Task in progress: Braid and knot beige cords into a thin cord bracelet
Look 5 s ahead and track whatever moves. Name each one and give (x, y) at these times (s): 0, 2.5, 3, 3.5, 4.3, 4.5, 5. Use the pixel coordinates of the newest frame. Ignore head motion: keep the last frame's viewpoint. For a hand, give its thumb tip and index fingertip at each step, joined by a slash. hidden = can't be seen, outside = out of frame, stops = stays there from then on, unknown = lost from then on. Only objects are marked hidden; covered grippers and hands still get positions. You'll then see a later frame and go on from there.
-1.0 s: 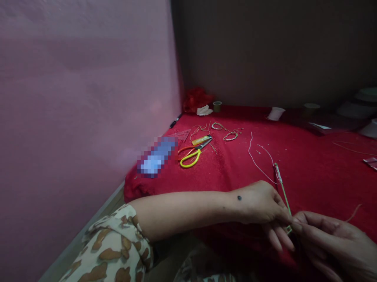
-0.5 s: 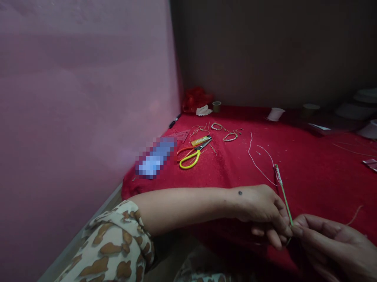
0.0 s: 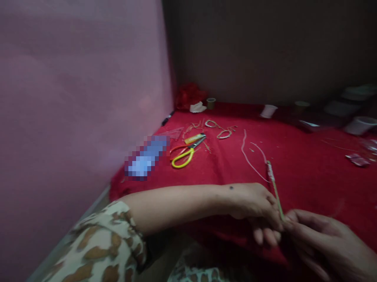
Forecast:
beige braided cord bracelet: (278, 201) (274, 202) (274, 203) (275, 202) (278, 198) (279, 199) (285, 206)
left hand: (279, 230)/(281, 226) (283, 231)/(273, 221) (275, 233)/(273, 231) (278, 229)/(274, 227) (285, 220)/(276, 224) (285, 221)/(275, 226) (293, 224)/(287, 234)

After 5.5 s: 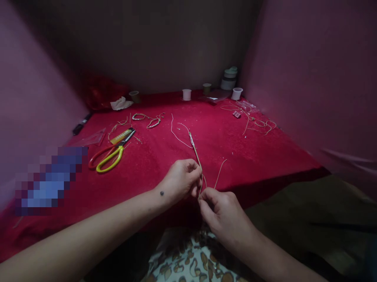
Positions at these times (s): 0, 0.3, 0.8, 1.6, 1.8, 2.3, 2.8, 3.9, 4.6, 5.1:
left hand: (205, 170)/(203, 178) (205, 170)/(202, 179) (204, 170)/(198, 179) (202, 169)/(197, 177) (203, 169)/(198, 177) (202, 170)/(197, 178) (202, 170)/(197, 178) (200, 173)/(196, 182) (202, 173)/(198, 179) (204, 171)/(202, 177)
right hand: (203, 201)/(200, 210) (206, 201)/(205, 211) (231, 178)/(226, 172) (203, 173)/(204, 178) (204, 174)/(202, 174) (202, 172)/(202, 176) (201, 174)/(203, 176) (198, 170)/(201, 170) (204, 173)/(206, 177) (202, 212)/(202, 225)

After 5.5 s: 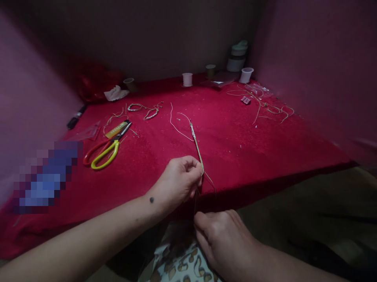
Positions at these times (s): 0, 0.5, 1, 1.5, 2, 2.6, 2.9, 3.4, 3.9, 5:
left hand: (206, 168)/(203, 175) (204, 167)/(201, 174) (201, 169)/(200, 175) (199, 169)/(199, 171) (199, 170)/(198, 171) (196, 169)/(199, 170) (196, 170)/(197, 168) (196, 171)/(198, 167) (194, 171)/(197, 170) (207, 214)/(212, 205)
right hand: (201, 227)/(200, 238) (204, 180)/(201, 180) (200, 172)/(208, 178) (197, 170)/(205, 179) (198, 169)/(208, 175) (198, 169)/(203, 173) (198, 168)/(203, 174) (199, 167)/(206, 173) (197, 168)/(206, 171) (200, 169)/(208, 173)

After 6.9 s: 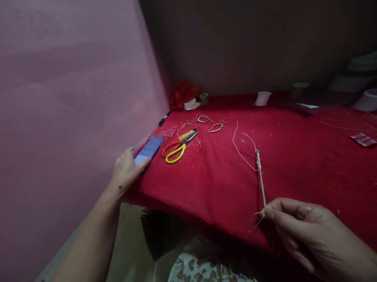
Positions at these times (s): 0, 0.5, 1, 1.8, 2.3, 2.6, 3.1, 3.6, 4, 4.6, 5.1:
left hand: (148, 157)/(134, 147) (158, 149)/(146, 140) unknown
right hand: (259, 207)/(269, 229) (261, 208)/(266, 228) (263, 207)/(272, 222) (266, 209)/(275, 224) (265, 209)/(273, 225) (264, 211)/(270, 221) (263, 210)/(274, 223) (266, 213)/(276, 224) (267, 214)/(275, 223) (268, 218)/(271, 222) (278, 234)/(280, 252)

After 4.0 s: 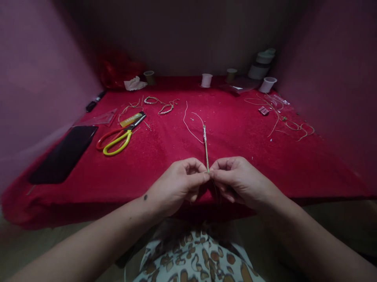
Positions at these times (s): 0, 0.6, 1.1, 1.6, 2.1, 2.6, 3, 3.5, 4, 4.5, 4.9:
left hand: (212, 174)/(205, 176) (212, 174)/(205, 178) (213, 176)/(210, 183) (213, 177)/(208, 178) (210, 175)/(204, 180) (210, 176)/(205, 179) (209, 175)/(204, 178) (208, 174)/(204, 176) (205, 176)/(205, 178) (209, 182)/(205, 190) (202, 193)/(205, 195)
right hand: (210, 176)/(216, 181) (211, 179)/(213, 181) (218, 188)/(219, 201) (223, 192)/(216, 187) (209, 178)/(217, 181) (208, 179)/(217, 181) (208, 180)/(217, 182) (207, 177)/(216, 180) stops

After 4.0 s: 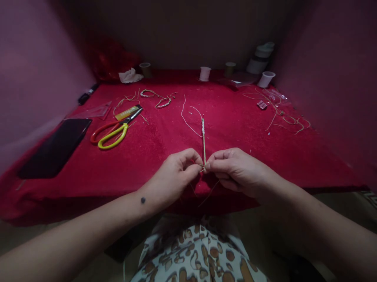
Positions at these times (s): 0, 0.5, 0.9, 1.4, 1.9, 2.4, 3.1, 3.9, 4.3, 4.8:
left hand: (204, 168)/(203, 170) (208, 174)/(204, 182) (201, 185)/(203, 187) (209, 235)/(206, 238) (211, 170)/(209, 181) (212, 166)/(212, 171) (212, 164)/(205, 170) (209, 166)/(203, 170) (210, 169)/(204, 171) (212, 171)/(209, 178)
right hand: (206, 170)/(214, 171) (207, 171)/(212, 172) (206, 168)/(214, 173) (207, 170)/(216, 175) (210, 170)/(220, 175) (210, 170)/(217, 176) (210, 169)/(217, 175) (210, 170)/(217, 174) (211, 174)/(213, 175) (217, 177)/(218, 188)

